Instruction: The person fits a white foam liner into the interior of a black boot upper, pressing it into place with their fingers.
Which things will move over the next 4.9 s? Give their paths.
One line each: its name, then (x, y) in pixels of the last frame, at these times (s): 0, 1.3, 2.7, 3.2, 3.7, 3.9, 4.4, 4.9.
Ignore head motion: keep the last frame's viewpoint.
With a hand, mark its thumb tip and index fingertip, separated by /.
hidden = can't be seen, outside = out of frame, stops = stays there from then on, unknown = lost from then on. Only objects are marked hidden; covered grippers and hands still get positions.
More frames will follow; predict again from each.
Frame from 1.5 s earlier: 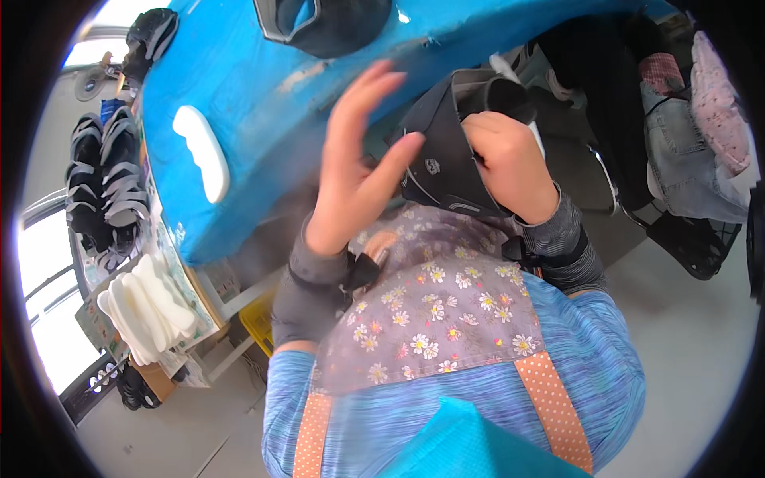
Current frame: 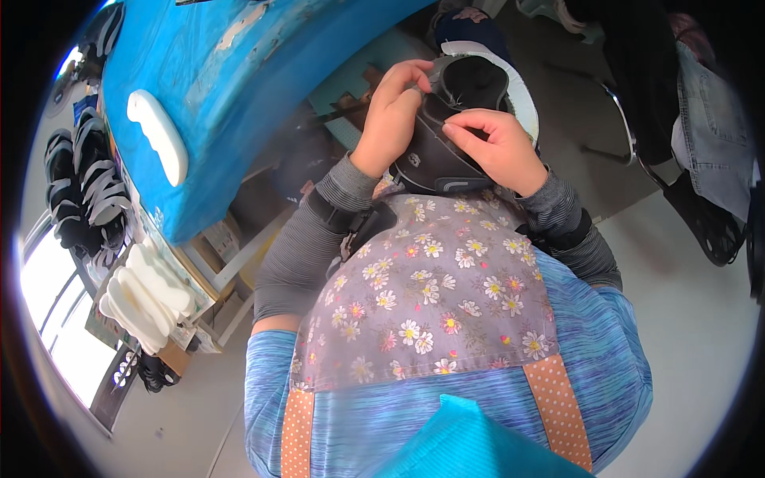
black boot upper with white edging: (460, 125) (434, 162) (432, 164) (429, 168) (429, 166) (424, 161) stops
left hand: (413, 98)/(422, 89) (395, 171)/(385, 87) (370, 167)/(392, 101) (399, 147)/(394, 104) (373, 145)/(387, 104) (362, 140)/(375, 103) (360, 145)/(372, 104) (352, 150)/(363, 110)
right hand: (448, 134)/(443, 130) (438, 151)/(423, 140) (409, 148)/(428, 148) (404, 133)/(428, 127) (410, 157)/(427, 147) (418, 174)/(417, 153) (412, 170)/(407, 121) (401, 156)/(409, 147)

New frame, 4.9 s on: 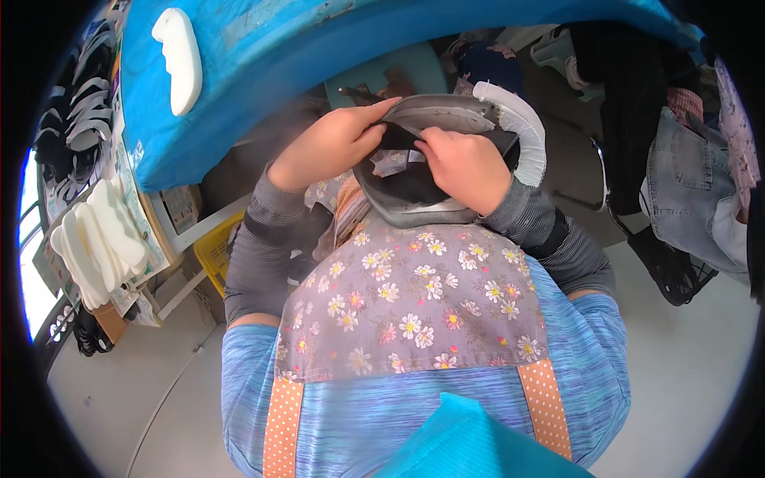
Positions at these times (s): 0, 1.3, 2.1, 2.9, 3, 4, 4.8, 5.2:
black boot upper with white edging: (440, 159) (433, 161) (435, 163) (430, 165) (429, 166) (416, 151) stops
left hand: (382, 129)/(401, 97) (386, 124)/(394, 105) (402, 132)/(418, 115) (397, 135)/(420, 114) (398, 135)/(422, 115) (380, 129)/(386, 105) (394, 129)/(386, 109) (404, 124)/(384, 113)
right hand: (422, 149)/(432, 143) (430, 125)/(447, 133) (433, 137)/(447, 137) (442, 155)/(452, 157) (444, 150)/(454, 153) (406, 159)/(429, 133) (439, 120)/(448, 112) (437, 105)/(456, 103)

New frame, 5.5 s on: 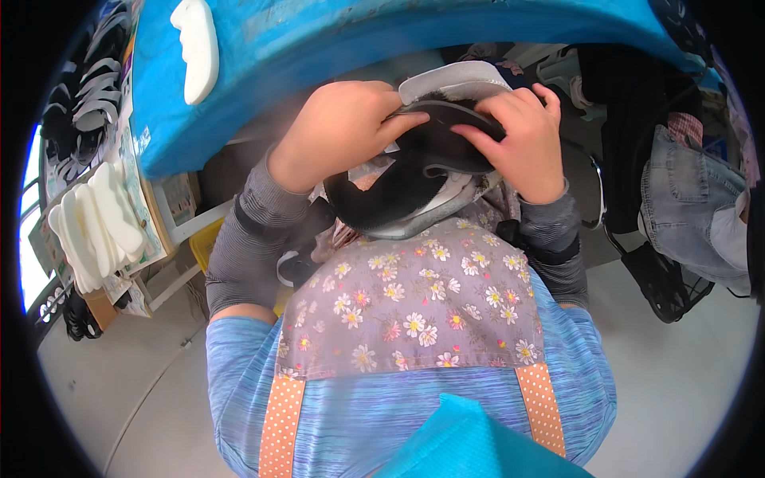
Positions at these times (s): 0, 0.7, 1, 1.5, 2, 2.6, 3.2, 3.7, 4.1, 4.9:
black boot upper with white edging: (421, 158) (447, 97) (434, 5) (497, 113) (481, 164) (468, 164) (473, 172) (473, 171) (473, 172) (474, 178)
left hand: (412, 121)/(379, 117) (376, 40)/(351, 86) (337, 13)/(366, 44) (501, 113)/(532, 90) (499, 155)/(504, 150) (503, 176)/(503, 164) (502, 162)/(494, 156) (502, 147)/(496, 135) (493, 160)/(501, 155) (500, 146)/(493, 140)
right hand: (466, 123)/(487, 114) (570, 71)/(586, 57) (519, 76)/(577, 42) (572, 125)/(572, 75) (542, 164)/(537, 125) (530, 160)/(523, 131) (525, 156)/(523, 147) (524, 158)/(519, 135) (526, 151)/(517, 133) (508, 148)/(502, 134)

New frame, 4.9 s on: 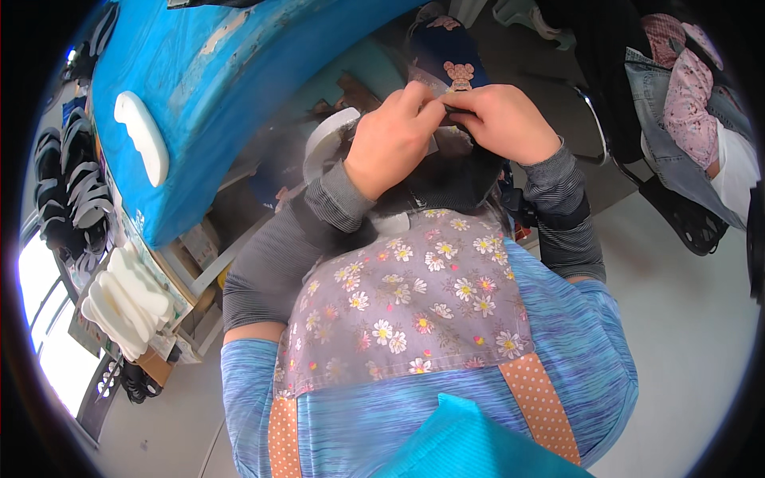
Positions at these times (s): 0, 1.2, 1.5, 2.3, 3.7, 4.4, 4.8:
black boot upper with white edging: (424, 161) (422, 156) (422, 153) (411, 140) (419, 147) (381, 53) (320, 122)
left hand: (440, 117)/(428, 115) (411, 148)/(402, 149) (400, 113)/(380, 118) (379, 132)/(362, 131) (361, 128)/(326, 136) (304, 97)/(300, 52) (277, 128)/(253, 75)
right hand: (452, 115)/(442, 103) (456, 101)/(446, 93) (456, 103)/(449, 94) (424, 90)/(434, 87) (425, 116)/(437, 94) outside (327, 58)/(317, 49)

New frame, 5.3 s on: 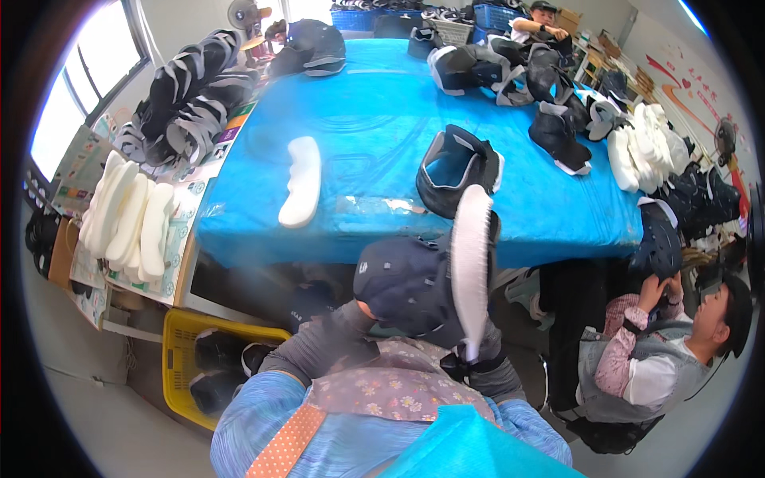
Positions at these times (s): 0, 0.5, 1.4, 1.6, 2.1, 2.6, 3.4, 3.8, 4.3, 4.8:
black boot upper with white edging: (428, 281) (419, 272) (371, 315) (323, 281) (338, 328) (348, 321) (459, 326) (473, 336) (510, 333) (507, 315)
left hand: (418, 303)/(433, 279) (424, 293)/(438, 272) (365, 239)/(391, 238) (359, 225)/(391, 231) (362, 243)/(382, 238) (363, 230)/(380, 234) (437, 296)/(430, 275) (438, 291)/(434, 278) (462, 309)/(441, 303) (465, 314)/(437, 305)
right hand: (456, 264)/(454, 253) (426, 274)/(426, 258) (408, 288)/(416, 263) (396, 286)/(409, 270) (407, 280)/(412, 276) (414, 317)/(411, 304) (446, 293)/(439, 266) (446, 274)/(443, 254) (489, 281)/(488, 281) (479, 281)/(467, 288)

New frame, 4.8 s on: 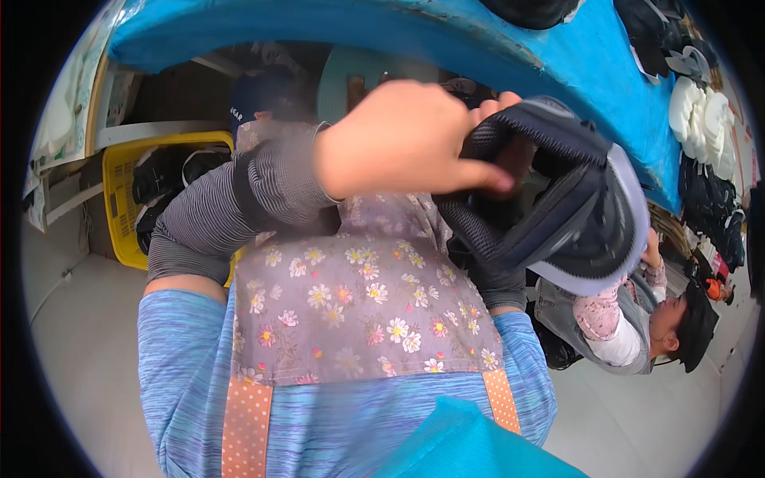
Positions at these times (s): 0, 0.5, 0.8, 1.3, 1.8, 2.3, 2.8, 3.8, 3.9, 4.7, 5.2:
black boot upper with white edging: (550, 197) (534, 202) (522, 218) (476, 214) (468, 216) (465, 204) (462, 204) (468, 204) (469, 204) (508, 178) (510, 197)
left hand: (496, 171)/(450, 136) (521, 151)/(496, 161) (442, 176)/(418, 155) (386, 207)/(356, 185) (386, 201)/(359, 188) (384, 195)/(359, 193) (380, 194)/(357, 191) (396, 197)/(370, 182) (398, 198)/(372, 181) (460, 199)/(426, 176) (473, 167)/(471, 164)
right hand: (520, 122)/(496, 122) (507, 123)/(477, 134) (538, 137)/(507, 128) (428, 184)/(438, 172) (421, 191)/(419, 172) (414, 175)/(413, 171) (416, 164)/(418, 161) (422, 153)/(428, 150) (423, 152)/(429, 147) (476, 106)/(440, 105) (496, 137)/(466, 107)

